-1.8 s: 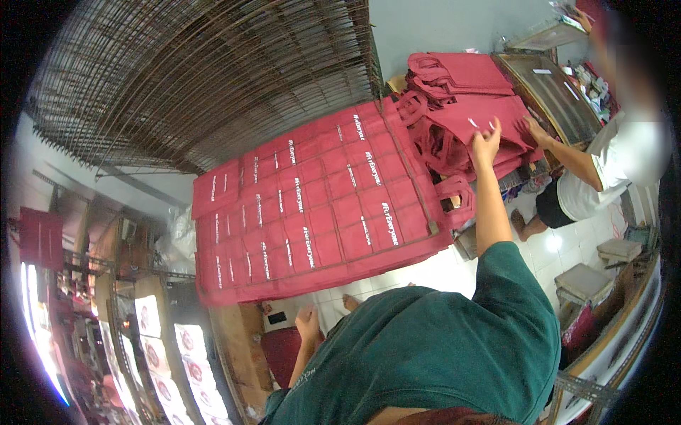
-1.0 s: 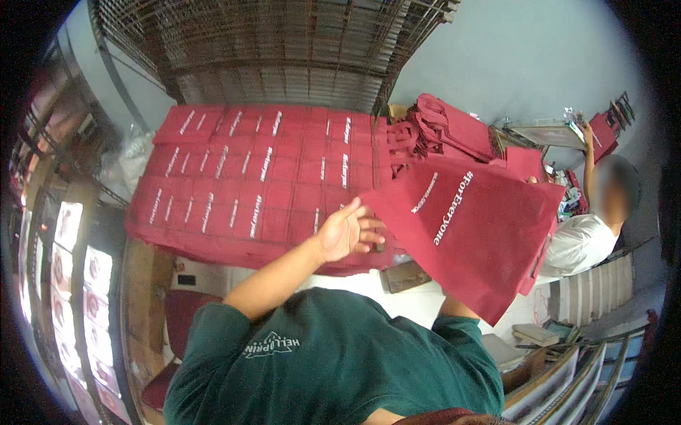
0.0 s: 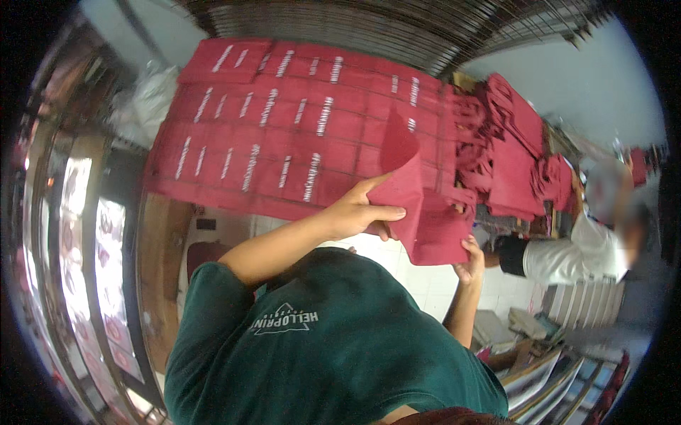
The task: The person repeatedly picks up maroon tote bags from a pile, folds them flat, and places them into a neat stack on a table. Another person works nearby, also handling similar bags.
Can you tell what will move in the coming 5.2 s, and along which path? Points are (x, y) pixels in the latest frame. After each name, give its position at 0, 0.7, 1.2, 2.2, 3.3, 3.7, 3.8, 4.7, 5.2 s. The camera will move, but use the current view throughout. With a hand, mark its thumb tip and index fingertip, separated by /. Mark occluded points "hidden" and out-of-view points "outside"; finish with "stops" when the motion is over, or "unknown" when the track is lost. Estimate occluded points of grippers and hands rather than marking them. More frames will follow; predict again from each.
maroon printed tote bag: (420, 202) (312, 80) (353, 108) (284, 90) (300, 66) (296, 63) (294, 64) (286, 61) (286, 61)
left hand: (402, 213)/(406, 187) (260, 103)/(261, 90) (253, 83)/(242, 85) (247, 87)/(236, 83) (201, 261)/(187, 252) (204, 258)/(191, 247) (203, 262)/(189, 250) (222, 275)/(209, 266) (244, 271)/(232, 257)
right hand: (464, 242)/(468, 232) (393, 125)/(403, 122) (444, 127)/(459, 115) (385, 82)/(393, 66) (343, 82)/(351, 78) (338, 82)/(344, 78) (335, 82)/(345, 79) (422, 130)/(432, 128) (492, 198)/(503, 193)

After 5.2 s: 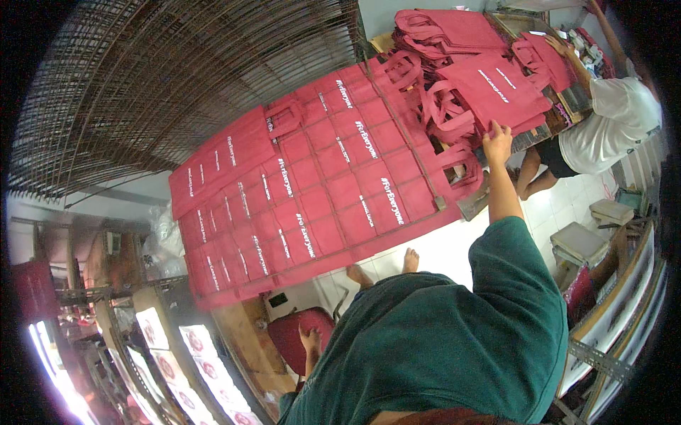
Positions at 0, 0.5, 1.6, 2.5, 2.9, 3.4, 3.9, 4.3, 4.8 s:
maroon printed tote bag: (493, 90) (497, 89) (530, 160) (277, 159) (266, 116) (277, 122) (273, 125) stops
left hand: (313, 328)/(298, 322) (328, 317)/(313, 311) (401, 160)/(419, 147) (262, 178)/(257, 164) (269, 258)/(255, 254) (333, 348)/(325, 350) (318, 336)/(307, 337) (323, 344)/(312, 345) (326, 341)/(315, 340)
right hand: (486, 134)/(494, 120) (488, 127)/(488, 113) (598, 92)/(579, 65) (407, 104)/(407, 98) (342, 110)/(345, 101) (334, 110)/(336, 101) (331, 111)/(333, 103) (333, 105)/(344, 94) (356, 115)/(372, 99)

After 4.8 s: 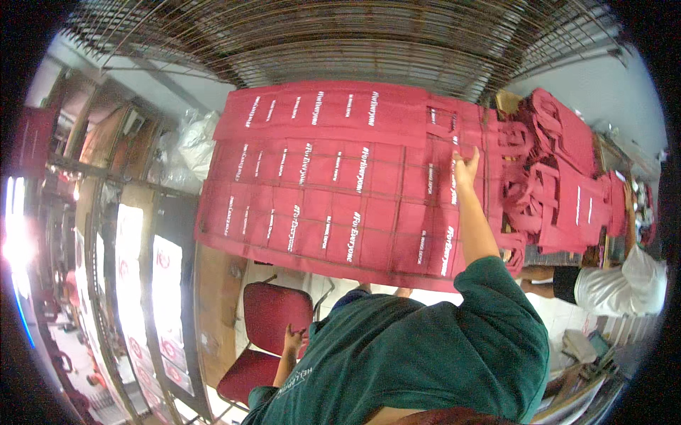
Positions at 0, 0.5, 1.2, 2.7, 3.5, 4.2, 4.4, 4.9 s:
maroon printed tote bag: (577, 209) (577, 209) (584, 208) (469, 148) (446, 120) (444, 122) (443, 121) (452, 123)
left hand: (301, 330)/(289, 322) (302, 317)/(294, 307) (409, 270)/(414, 261) (414, 199)/(400, 179) (327, 367)/(307, 366) (331, 357)/(317, 353) (330, 358)/(316, 353) (331, 349)/(318, 344)
right hand: (455, 153)/(474, 147) (551, 230)/(567, 222) (616, 226)/(615, 217) (522, 198)/(522, 182) (490, 142)/(493, 140) (487, 142)/(491, 144) (484, 140)/(490, 141) (541, 166)/(548, 163)

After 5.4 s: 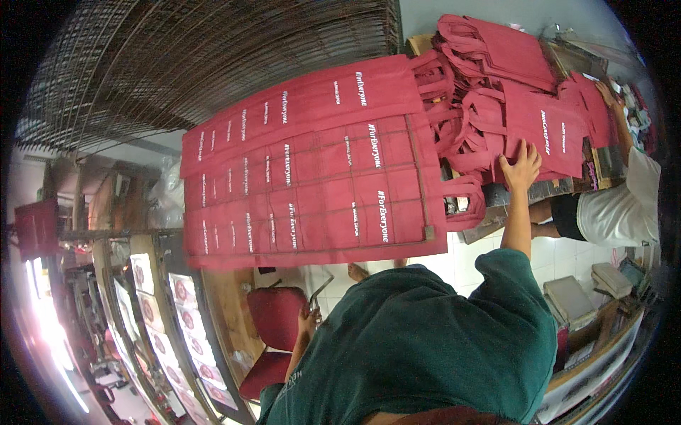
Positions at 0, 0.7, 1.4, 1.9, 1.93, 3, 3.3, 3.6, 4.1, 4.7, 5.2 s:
maroon printed tote bag: (545, 133) (509, 122) (225, 168) (157, 176) (159, 175) (208, 189) stops
maroon printed tote bag: hidden hidden hidden hidden hidden hidden hidden hidden (543, 130) (543, 130) (531, 89)
left hand: (316, 309)/(309, 302) (366, 246)/(353, 215) (201, 167)/(188, 146) (136, 202)/(134, 196) (141, 202)/(139, 197) (208, 215)/(195, 218) (209, 214)/(195, 217) (209, 214)/(196, 217) (208, 239)/(195, 242) (221, 293)/(208, 285) (313, 282)/(314, 263)
right hand: (507, 156)/(525, 140) (518, 109)/(524, 99) (245, 186)/(255, 159) (205, 184)/(211, 161) (205, 185)/(209, 162) (285, 193)/(294, 177) (303, 193)/(308, 178) (321, 194)/(331, 179) (448, 186)/(458, 181) (516, 154)/(525, 139) (574, 89)/(571, 77)

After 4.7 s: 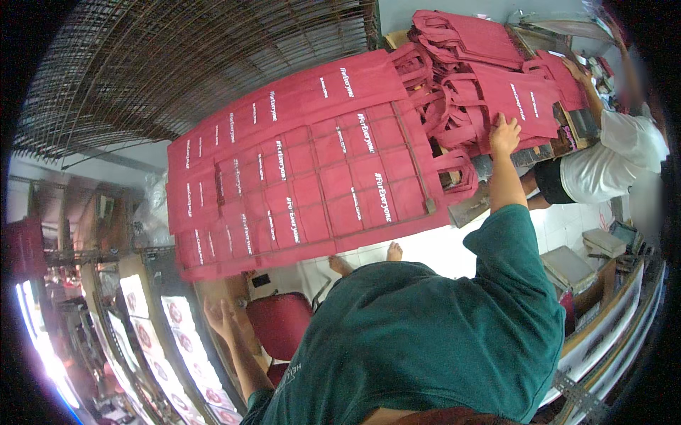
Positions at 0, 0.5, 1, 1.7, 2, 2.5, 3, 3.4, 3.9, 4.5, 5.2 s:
maroon printed tote bag: (518, 104) (506, 61) (518, 165) (308, 200) (241, 169) (242, 178) (239, 178) stops
maroon printed tote bag: hidden hidden hidden hidden hidden hidden hidden hidden (506, 106) (506, 106) (491, 97)
left hand: (224, 301)/(208, 294) (326, 269)/(323, 250) (377, 159)/(410, 149) (258, 220)/(258, 207) (214, 207)/(203, 194) (224, 207)/(214, 205) (223, 209)/(213, 206) (224, 210)/(215, 208) (219, 211)/(211, 209) (247, 279)/(236, 280) (369, 202)/(384, 201)
right hand: (497, 128)/(503, 113) (541, 52)/(538, 44) (601, 102)/(573, 60) (376, 157)/(372, 143) (321, 124)/(316, 121) (311, 143)/(313, 137) (312, 148)/(321, 143) (317, 153)/(335, 138) (312, 156)/(331, 138) (500, 151)/(506, 156) (538, 83)/(537, 65)

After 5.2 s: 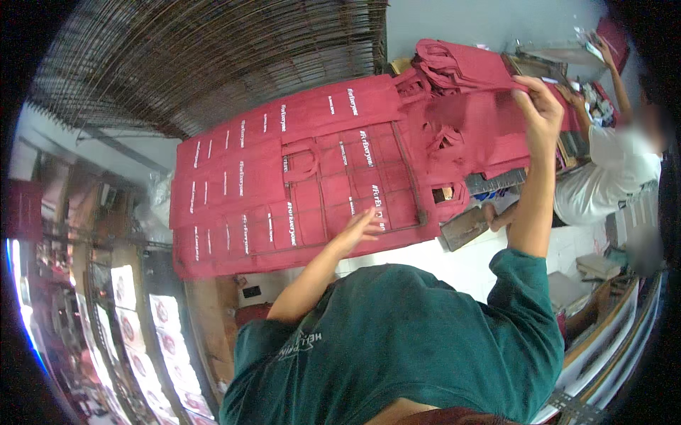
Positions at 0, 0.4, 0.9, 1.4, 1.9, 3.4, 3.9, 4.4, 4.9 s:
maroon printed tote bag: (479, 112) (508, 182) (391, 192) (320, 145) (301, 160) (293, 162) stops
maroon printed tote bag: hidden hidden hidden hidden hidden hidden (513, 131) (484, 92) (515, 160)
left hand: (365, 206)/(379, 209) (399, 167)/(410, 164) (339, 198)/(343, 169) (261, 180)/(259, 150) (264, 197)/(256, 189) (259, 206)/(246, 198) (276, 241)/(264, 232) (341, 228)/(339, 219) (407, 161)/(440, 164)
right hand: (518, 93)/(517, 78) (572, 143)/(565, 115) (479, 230)/(458, 218) (407, 136)/(405, 129) (357, 161)/(373, 153) (472, 161)/(481, 165) (491, 164)/(503, 152) (495, 79)/(493, 68) (555, 49)/(540, 29)

